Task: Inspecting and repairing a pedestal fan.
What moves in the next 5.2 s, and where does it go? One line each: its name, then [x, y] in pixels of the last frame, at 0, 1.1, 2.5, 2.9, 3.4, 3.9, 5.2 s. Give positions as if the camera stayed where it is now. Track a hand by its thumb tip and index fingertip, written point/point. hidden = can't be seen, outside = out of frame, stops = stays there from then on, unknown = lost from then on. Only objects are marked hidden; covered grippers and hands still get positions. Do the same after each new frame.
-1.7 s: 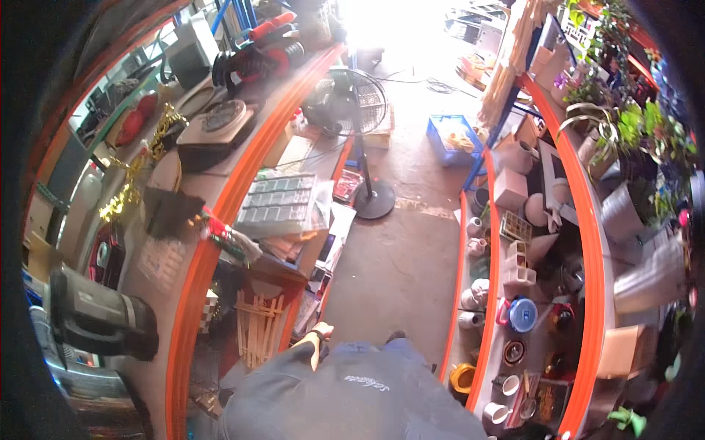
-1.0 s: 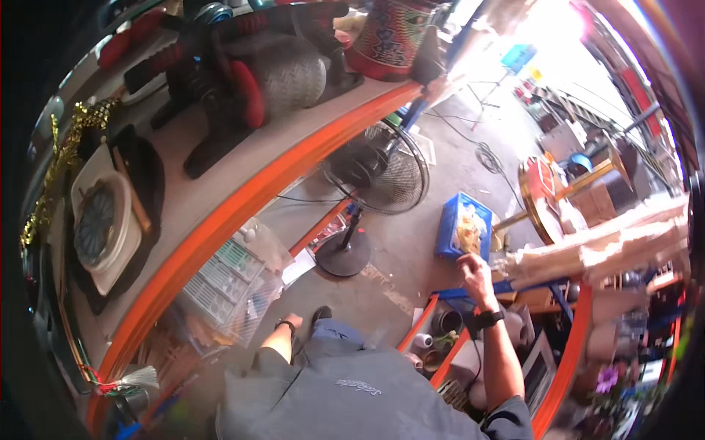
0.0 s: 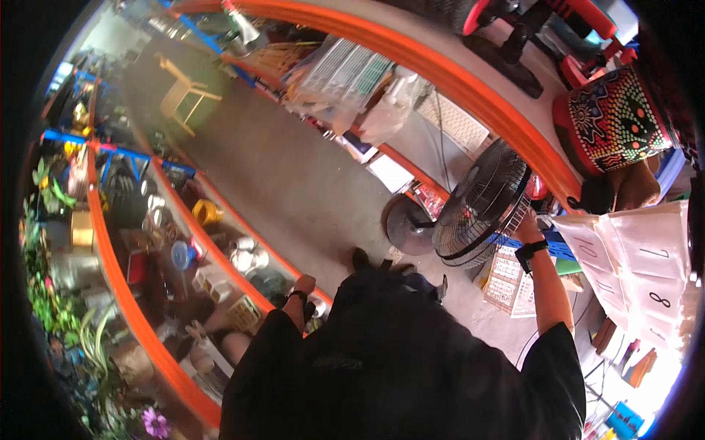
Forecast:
black pedestal fan: [474, 209] [446, 232] [471, 223] [459, 235] [439, 250] [440, 239] [423, 238]
left hand: [312, 286]/[308, 284] [340, 329]/[341, 331] [338, 328]/[342, 332] [337, 330]/[341, 332] [344, 337]/[347, 338] [350, 332]/[351, 332] [352, 344]/[350, 344]
right hand: [501, 227]/[504, 213] [477, 255]/[480, 233] [510, 227]/[504, 217] [483, 255]/[482, 233] [462, 271]/[463, 247] [459, 265]/[461, 241] [453, 264]/[453, 239]

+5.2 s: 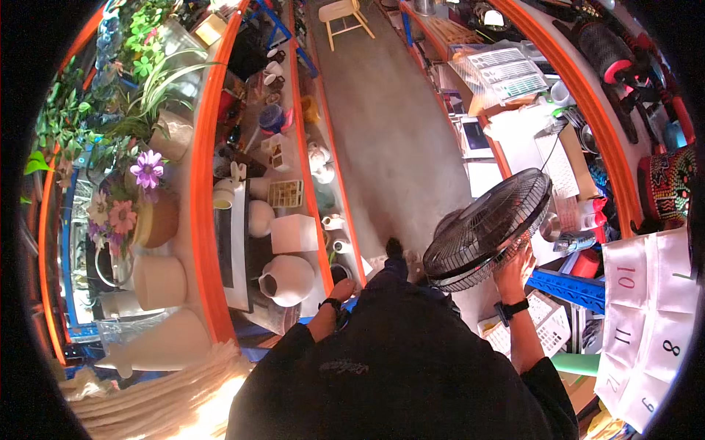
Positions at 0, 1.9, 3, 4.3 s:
black pedestal fan: [486, 231] [501, 231] [492, 214] [464, 210]
right hand: [502, 260]/[515, 238] [508, 252]/[522, 226] [506, 250]/[528, 209] [473, 250]/[496, 223]

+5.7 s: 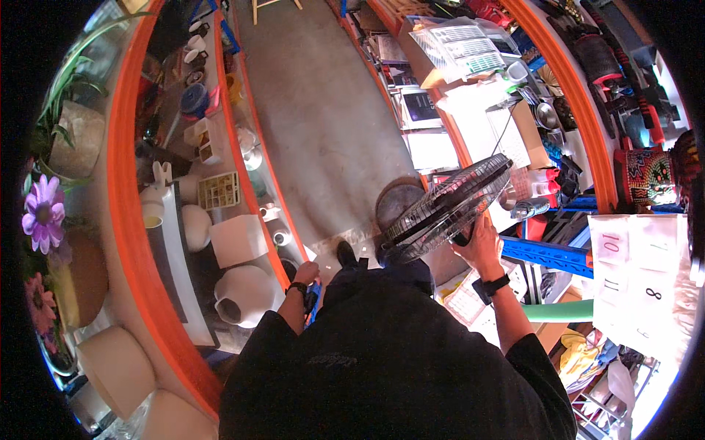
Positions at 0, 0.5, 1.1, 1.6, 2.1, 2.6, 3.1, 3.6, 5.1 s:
black pedestal fan: [443, 211] [441, 208] [437, 195] [423, 191] [440, 207] [459, 212] [454, 210] [450, 201] [442, 199]
left hand: [318, 266]/[317, 273] [316, 265]/[318, 273] [321, 274]/[320, 274] [316, 275]/[314, 273] [319, 277]/[319, 277] [318, 277]/[317, 278] [323, 258]/[322, 263] [310, 271]/[310, 271] [314, 281]/[311, 277]
right hand: [457, 244]/[477, 218] [453, 250]/[481, 208] [447, 248]/[474, 210] [446, 237]/[464, 196] [463, 248]/[479, 203] [471, 244]/[491, 215] [458, 242]/[471, 222] [458, 230]/[484, 194] [443, 245]/[480, 208]

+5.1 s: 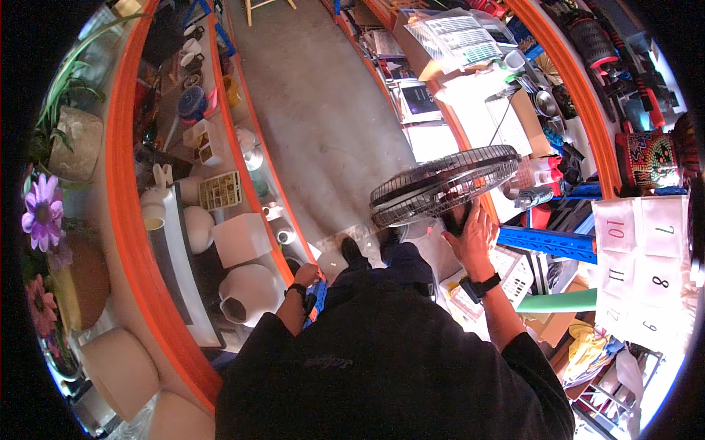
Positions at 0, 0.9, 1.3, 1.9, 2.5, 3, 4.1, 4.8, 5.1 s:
black pedestal fan: [444, 189] [419, 158] [438, 175] [459, 183] [443, 164] [437, 161] [422, 163] [444, 160] [451, 167]
left hand: [319, 279]/[316, 274] [318, 282]/[315, 279] [319, 278]/[319, 279] [329, 265]/[328, 262] [332, 274]/[332, 272] [324, 274]/[322, 273] unknown
right hand: [447, 236]/[483, 197] [433, 203]/[456, 164] [471, 208]/[475, 169] [494, 190]/[494, 167] [474, 188]/[477, 149] [460, 188]/[473, 155] [441, 191]/[459, 158] [450, 187]/[471, 162] [456, 194]/[461, 183]

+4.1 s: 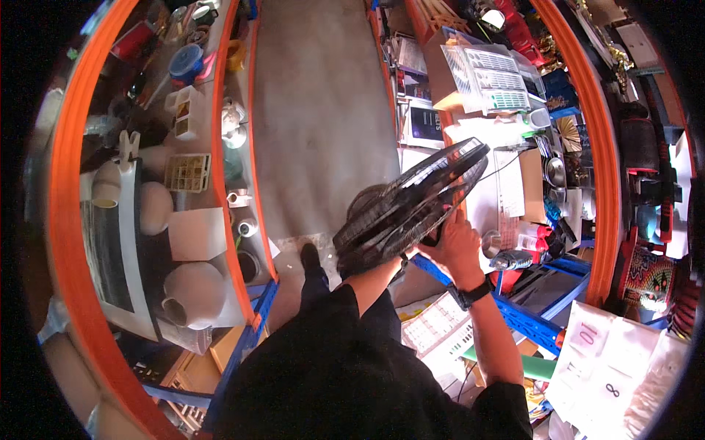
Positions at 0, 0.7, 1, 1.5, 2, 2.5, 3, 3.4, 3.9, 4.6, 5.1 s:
black pedestal fan: [411, 207] [435, 209] [440, 217] [437, 203] [439, 200] [442, 197] [449, 195] [461, 196] [463, 193] [463, 212] [476, 210]
right hand: [422, 243]/[453, 213] [432, 240]/[464, 219] [437, 247]/[446, 237] [433, 238]/[468, 212] [440, 242]/[472, 219] [449, 233]/[480, 211] [459, 225]/[489, 202] [471, 228]/[491, 203] [508, 207]/[496, 196] [472, 242]/[490, 221] [487, 240]/[505, 223]

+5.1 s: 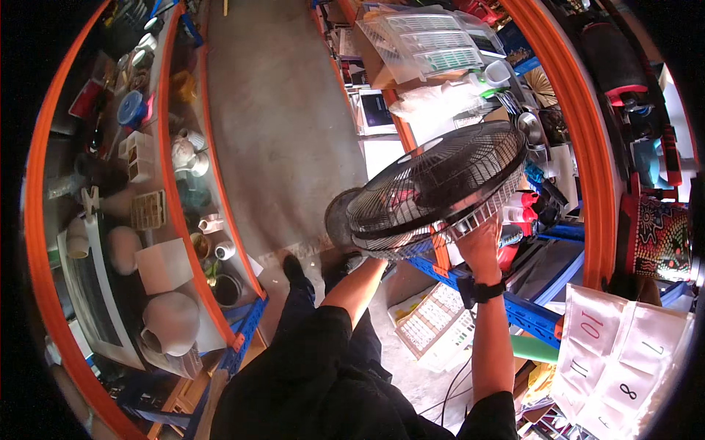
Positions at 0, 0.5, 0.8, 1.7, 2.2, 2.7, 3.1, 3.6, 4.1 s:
black pedestal fan: [435, 191] [448, 184] [455, 192] [452, 189] [464, 194] [456, 194] [459, 195] [459, 195] [452, 197]
left hand: [423, 229]/[415, 203] [419, 225]/[412, 203] [415, 249]/[415, 237] [294, 251]/[282, 240] [307, 264]/[296, 254] [291, 263]/[286, 256] stops
right hand: [451, 224]/[470, 201] [476, 217]/[480, 207] [483, 229]/[487, 217] [484, 226]/[490, 214] [504, 221]/[501, 218] [525, 212]/[511, 205] [523, 211]/[507, 204] [515, 207]/[499, 202] [502, 204]/[486, 201]

